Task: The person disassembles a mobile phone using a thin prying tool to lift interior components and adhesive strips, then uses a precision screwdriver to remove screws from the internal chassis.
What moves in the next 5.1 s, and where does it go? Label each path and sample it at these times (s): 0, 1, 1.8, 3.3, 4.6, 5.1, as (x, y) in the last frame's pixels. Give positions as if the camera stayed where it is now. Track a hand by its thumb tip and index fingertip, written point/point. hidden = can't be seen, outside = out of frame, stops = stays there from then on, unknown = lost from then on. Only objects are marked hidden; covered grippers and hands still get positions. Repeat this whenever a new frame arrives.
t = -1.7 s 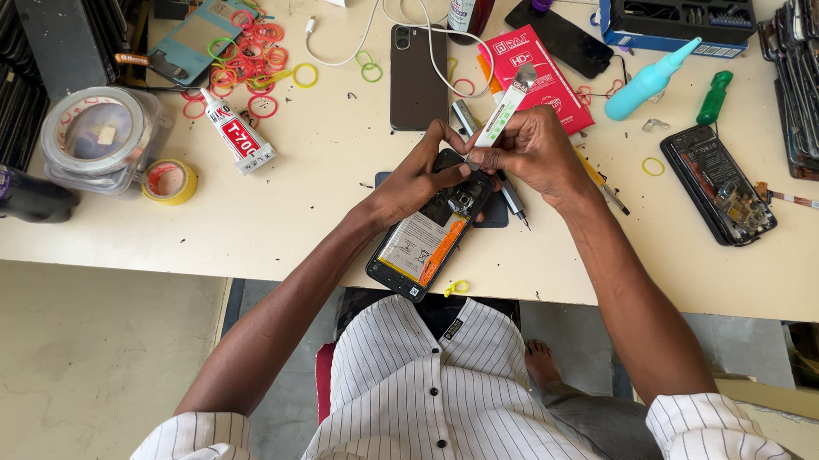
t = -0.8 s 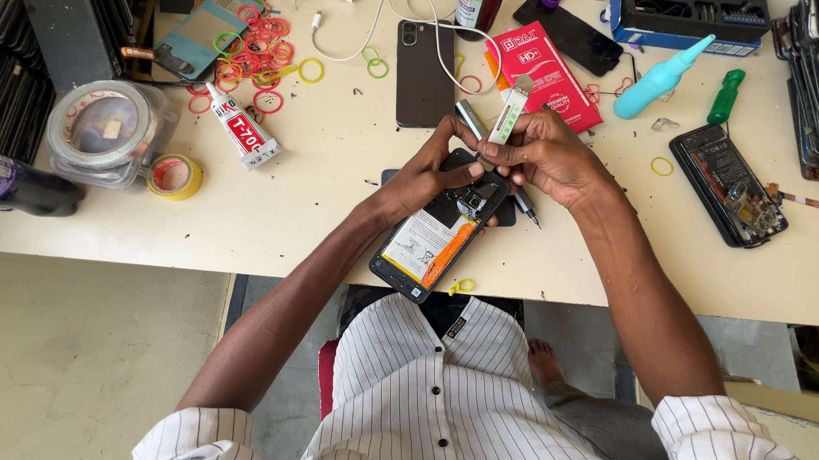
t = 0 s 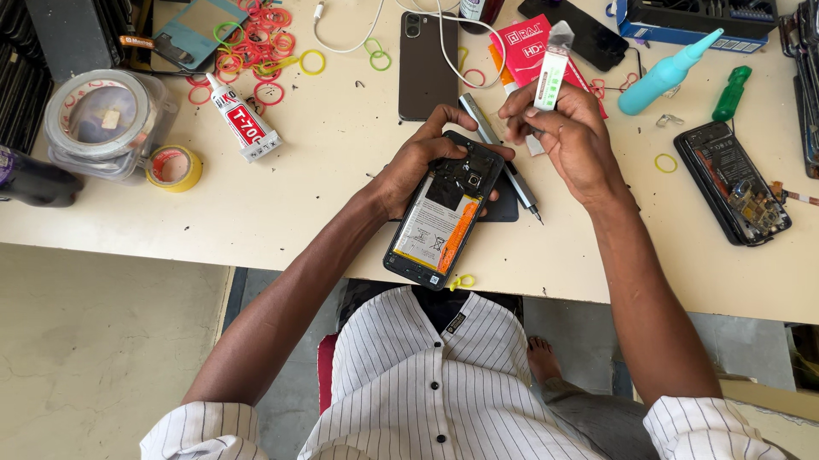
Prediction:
opened black phone with exposed battery: (444, 211) (417, 164) (422, 174) (438, 200) (438, 209) (433, 203)
thin flat metal prying tool: (549, 84) (520, 136) (519, 125) (508, 136) stops
silver electric precision screwdriver: (502, 158) (502, 158) (502, 158) (599, 72) (574, 90) (585, 100)
small black internal phone cover piece: (453, 175) (411, 125) (420, 135) (449, 162) stops
left hand: (458, 152)/(473, 124) (411, 109)/(444, 98) (405, 80)/(448, 89) (440, 105)/(478, 128) (445, 109)/(488, 143) (450, 113)/(484, 141)
right hand: (524, 111)/(509, 102) (487, 143)/(493, 136) (521, 124)/(520, 97) (590, 78)/(577, 60) (519, 104)/(536, 86) (534, 104)/(552, 89)

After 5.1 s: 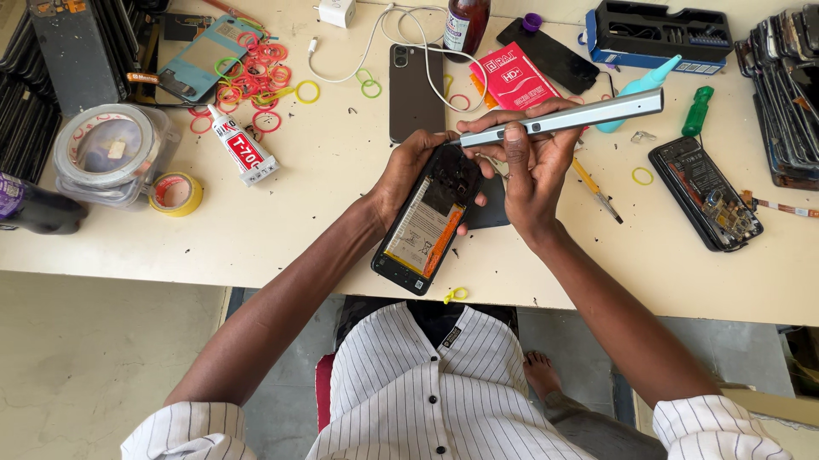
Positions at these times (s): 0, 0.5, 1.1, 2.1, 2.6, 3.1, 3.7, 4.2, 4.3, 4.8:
silver electric precision screwdriver: (558, 121) (550, 108) (553, 121) (559, 124) (561, 121) (557, 122) (492, 127) (454, 165) (453, 165) (448, 173)
left hand: (441, 135)/(473, 159) (438, 129)/(468, 147) (435, 130)/(478, 136) (435, 131)/(473, 140) (436, 133)/(474, 142) (436, 134)/(472, 143) (438, 130)/(473, 150) (439, 126)/(473, 157) (437, 126)/(470, 160) (448, 119)/(478, 171)
right hand: (516, 125)/(532, 112) (509, 115)/(522, 102) (512, 124)/(527, 109) (515, 127)/(529, 113) (516, 127)/(531, 112) (515, 126)/(529, 112) (478, 134)/(482, 127) (455, 151)/(458, 135) (455, 150)/(459, 138) (456, 154)/(469, 139)

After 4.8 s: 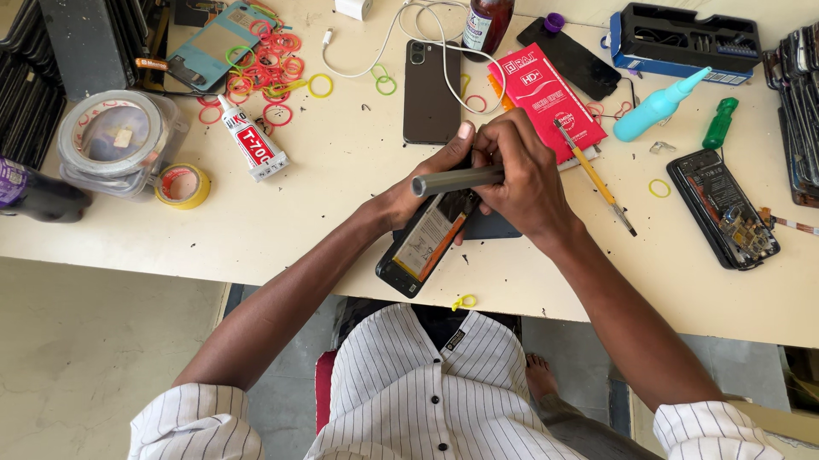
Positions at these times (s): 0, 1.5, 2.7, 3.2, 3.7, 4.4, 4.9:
opened black phone with exposed battery: (431, 230) (442, 211) (447, 213) (451, 218) (449, 211) (451, 220) (453, 218)
silver electric precision screwdriver: (461, 180) (559, 117) (571, 131) (571, 139) (492, 165) (524, 137) (510, 148)
small black internal phone cover piece: (453, 202) (455, 176) (461, 180) (463, 185) (455, 177) (470, 168) (475, 161)
left hand: (463, 127)/(491, 179) (446, 113)/(501, 143) (444, 110)/(502, 142) (446, 111)/(503, 148) (435, 110)/(492, 141) (458, 136)/(502, 151) (457, 147)/(494, 153)
right hand: (470, 161)/(485, 147) (526, 126)/(538, 106) (514, 140)/(531, 126) (510, 147)/(528, 133) (477, 204)/(478, 154) (483, 156)/(487, 150) (475, 181)/(478, 149)

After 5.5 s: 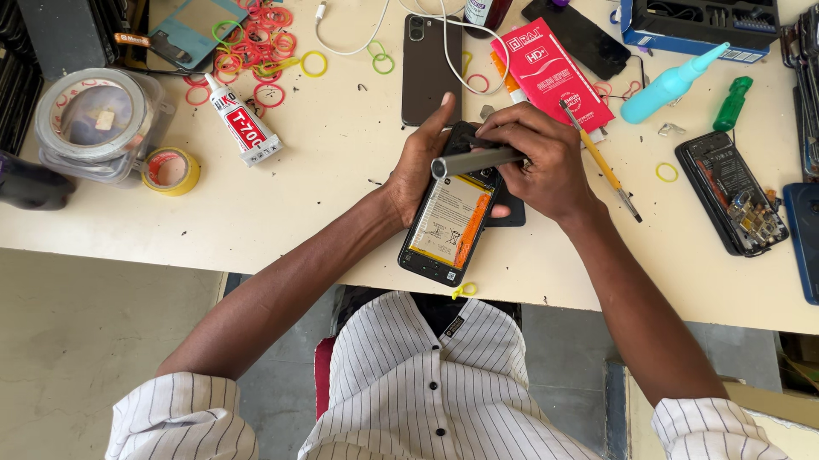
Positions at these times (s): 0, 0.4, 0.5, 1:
opened black phone with exposed battery: (452, 207) (454, 203) (450, 198) (430, 167)
silver electric precision screwdriver: (481, 160) (549, 78) (546, 75) (519, 104)
small black internal phone cover piece: (477, 141) (507, 106) (515, 101) (518, 134)
left hand: (447, 96)/(498, 136) (451, 99)/(499, 136) (445, 96)/(495, 127) (392, 75)/(450, 92)
right hand: (491, 148)/(483, 136) (505, 120)/(507, 118) (510, 124)/(512, 120) (510, 155)/(519, 136)

